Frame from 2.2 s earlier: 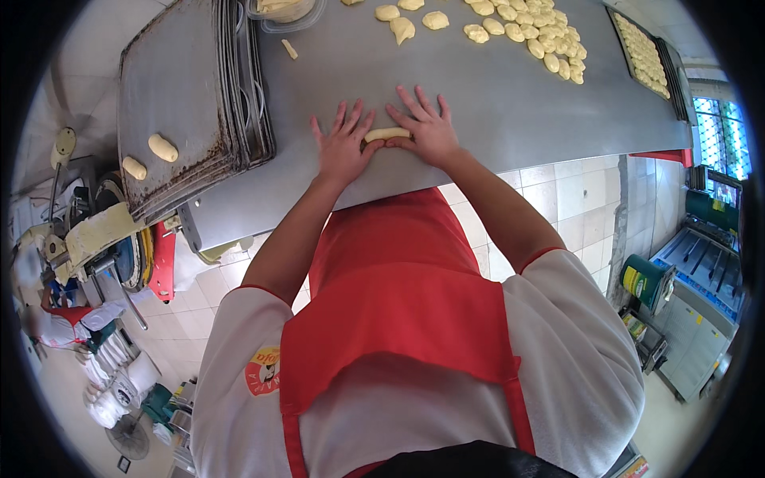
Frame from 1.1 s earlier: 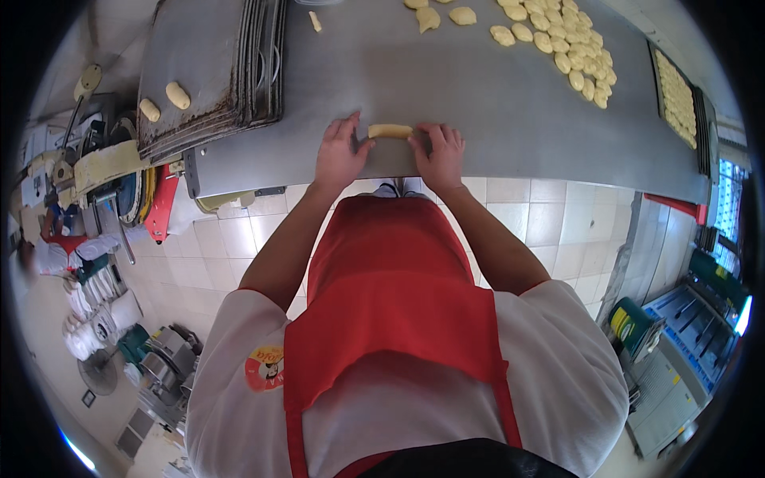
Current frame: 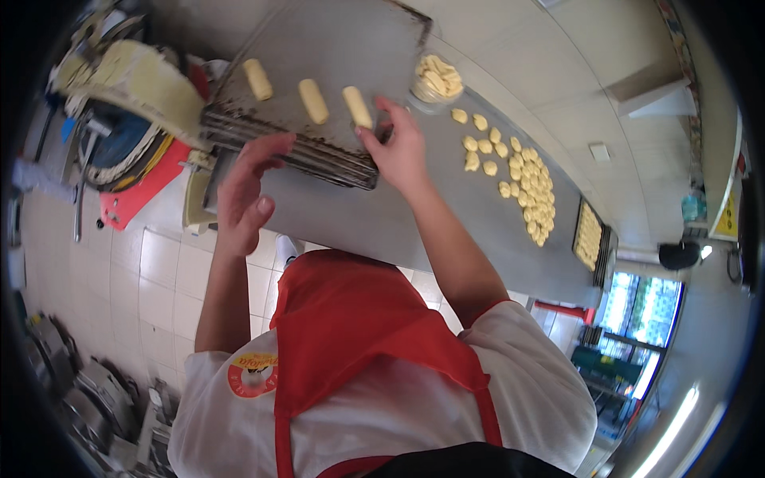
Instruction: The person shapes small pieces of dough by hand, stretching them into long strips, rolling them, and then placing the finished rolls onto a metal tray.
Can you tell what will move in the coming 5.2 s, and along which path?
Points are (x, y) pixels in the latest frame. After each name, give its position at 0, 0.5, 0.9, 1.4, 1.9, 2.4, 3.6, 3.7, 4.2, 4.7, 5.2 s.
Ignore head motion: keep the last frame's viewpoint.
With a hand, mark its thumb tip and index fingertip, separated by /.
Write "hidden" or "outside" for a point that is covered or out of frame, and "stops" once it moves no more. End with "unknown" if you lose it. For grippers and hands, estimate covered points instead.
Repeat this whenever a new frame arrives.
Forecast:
yellow dough piece: (504, 189) (498, 185) (510, 191) (503, 218) (437, 256) (416, 242) (432, 211) (433, 211) (435, 213) (426, 219) (428, 216)
left hand: (268, 209)/(281, 142) (461, 230)/(467, 206) (492, 197)/(486, 182) (445, 222)/(444, 212) (434, 210)/(422, 236) (420, 221)/(405, 232) (406, 253)/(414, 231) (408, 237)/(409, 219) (404, 140)/(397, 130) (418, 209)/(422, 196) (417, 213)/(420, 198)
right hand: (367, 135)/(383, 108) (495, 199)/(493, 183) (503, 216)/(506, 207) (501, 218)/(501, 213) (437, 247)/(438, 236) (420, 225)/(405, 227) (425, 259)/(429, 229) (429, 260)/(431, 228) (465, 214)/(467, 195) (427, 212)/(428, 193) (428, 216)/(434, 200)

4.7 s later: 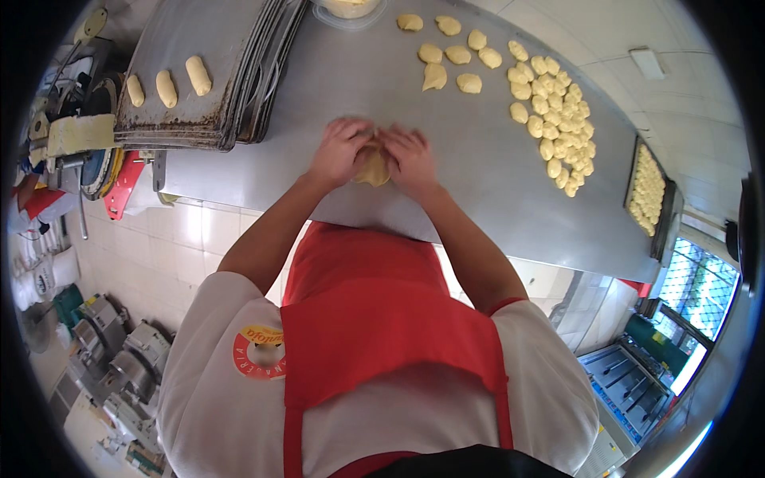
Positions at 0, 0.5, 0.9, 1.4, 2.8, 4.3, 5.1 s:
yellow dough piece: (373, 164) (376, 161) (373, 161) (375, 165) (370, 171) (94, 30) (159, 22)
left hand: (367, 152)/(370, 135) (368, 156)/(373, 138) (364, 163)/(371, 143) (366, 168)/(375, 143) (362, 176)/(366, 155) (86, 221)/(57, 181) (155, 222)/(147, 175)
right hand: (383, 155)/(379, 131) (382, 160)/(388, 139) (377, 170)/(383, 150) (377, 175)/(381, 151) (370, 183)/(373, 162) (120, 41)/(117, 12) (167, 27)/outside

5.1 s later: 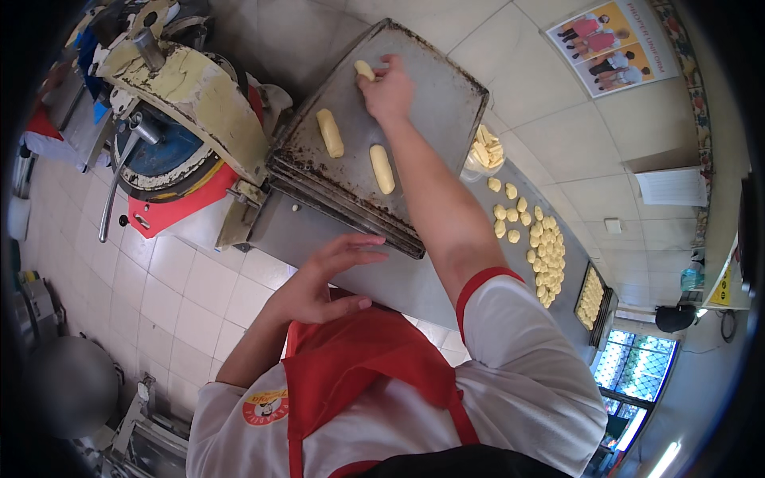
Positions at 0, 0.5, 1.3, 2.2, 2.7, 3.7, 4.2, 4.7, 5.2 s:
yellow dough piece: (514, 237) (514, 237) (493, 287) (459, 261) (453, 272) (453, 275) (445, 277) stops
left hand: (366, 304)/(386, 258) (438, 327)/(461, 301) (508, 265)/(493, 279) (448, 291)/(458, 277) (455, 281)/(457, 260) (466, 247)/(466, 240) (451, 265)/(456, 256) (443, 280)/(448, 268) (440, 279)/(449, 268)
right hand: (357, 79)/(382, 61) (491, 236)/(504, 224) (515, 281)/(507, 283) (459, 292)/(468, 272) (457, 313)/(460, 288) (476, 251)/(476, 237) (460, 270)/(464, 258) (455, 284)/(458, 272) (450, 286)/(453, 273)

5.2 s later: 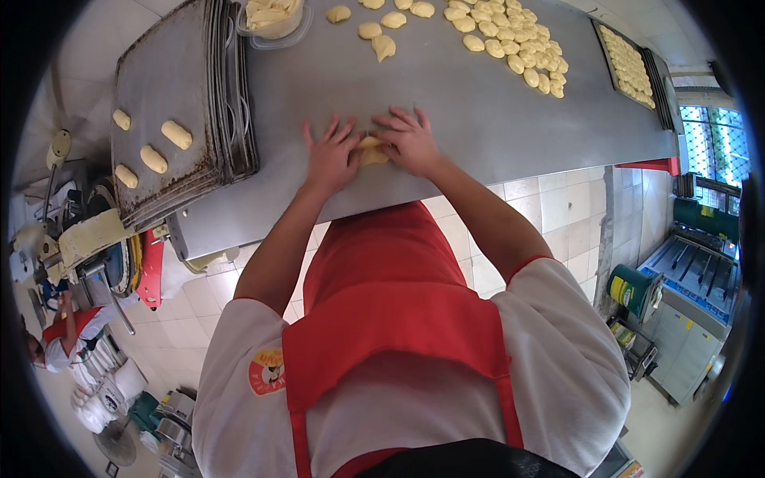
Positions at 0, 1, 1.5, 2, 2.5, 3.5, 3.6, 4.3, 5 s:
yellow dough piece: (372, 149) (374, 160) (375, 153) (376, 166) (371, 166) (150, 88) (153, 83) (145, 94) (145, 94)
yellow dough piece: (384, 47) (384, 47) (384, 47) (384, 47) (384, 47) (384, 47) (384, 47) (382, 48) (415, 111)
left hand: (361, 153)/(364, 133) (369, 166)/(365, 140) (368, 163)/(364, 138) (371, 176)/(365, 152) (364, 182)/(344, 154) (124, 262)/(110, 230) (128, 250)/(114, 213) (290, 159)/(289, 113) (386, 81)/(402, 106)
right hand: (381, 151)/(373, 136) (383, 167)/(377, 143) (378, 163)/(372, 140) (383, 172)/(376, 157) (391, 172)/(390, 152) (164, 89)/(165, 57) (159, 89)/(161, 59) (387, 65)/(375, 43) (424, 100)/(416, 93)

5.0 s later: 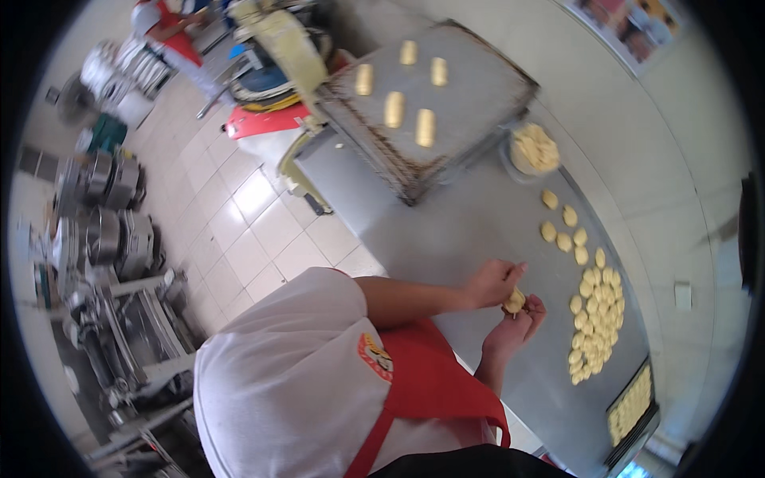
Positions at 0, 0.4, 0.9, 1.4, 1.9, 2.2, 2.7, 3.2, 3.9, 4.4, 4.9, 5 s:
yellow dough piece: (514, 301) (517, 278) (479, 280) (477, 286) (476, 285) (476, 285) (476, 285) (469, 286) (464, 296) (468, 292) (459, 302) (466, 295)
pale cheese stick: hidden hidden hidden hidden hidden hidden (539, 156) (484, 266) hidden hidden hidden hidden
left hand: (524, 269)/(510, 288) (458, 256)/(469, 250) (449, 294)/(465, 286) (449, 298)/(469, 280) (519, 135)/(523, 127) (524, 137)/(529, 131) (534, 157)/(535, 153) (472, 265)/(484, 256) (457, 284)/(475, 275) (453, 290)/(474, 275) (446, 292)/(464, 280) (450, 292)/(465, 278)
right hand: (526, 303)/(526, 294) (543, 286)/(537, 273) (441, 312)/(453, 301) (443, 329)/(463, 305) (526, 326)/(536, 309) (538, 301)/(544, 285) (525, 294)/(535, 281) (486, 275)/(497, 263) (465, 298)/(475, 286) (460, 299)/(471, 287) (451, 304)/(464, 292) (454, 299)/(467, 287)

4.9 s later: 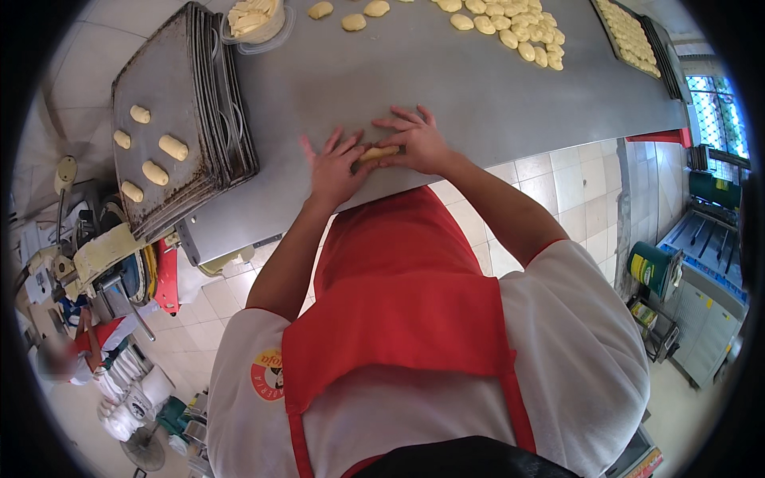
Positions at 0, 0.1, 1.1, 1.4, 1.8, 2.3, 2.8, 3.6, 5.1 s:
yellow dough piece: (379, 153) (374, 142) (378, 154) (382, 160) (380, 159) (87, 131) (144, 99) (158, 62) hidden
yellow dough piece: (377, 8) (377, 8) (377, 8) (377, 8) (377, 8) (377, 8) (377, 8) (372, 11) (371, 116)
left hand: (369, 159)/(365, 133) (370, 155)/(363, 131) (379, 165)/(372, 141) (370, 177)/(355, 152) (368, 179)/(356, 154) (76, 212)/(33, 203) (124, 232)/(119, 201) (333, 79)/(330, 55) (381, 173)/(381, 145)
right hand: (384, 160)/(378, 139) (380, 154)/(374, 133) (390, 161)/(380, 144) (400, 162)/(400, 142) (400, 161)/(393, 140) (149, 114)/(118, 96) (190, 90)/(174, 79) (387, 10)/(371, 7) (403, 165)/(389, 133)

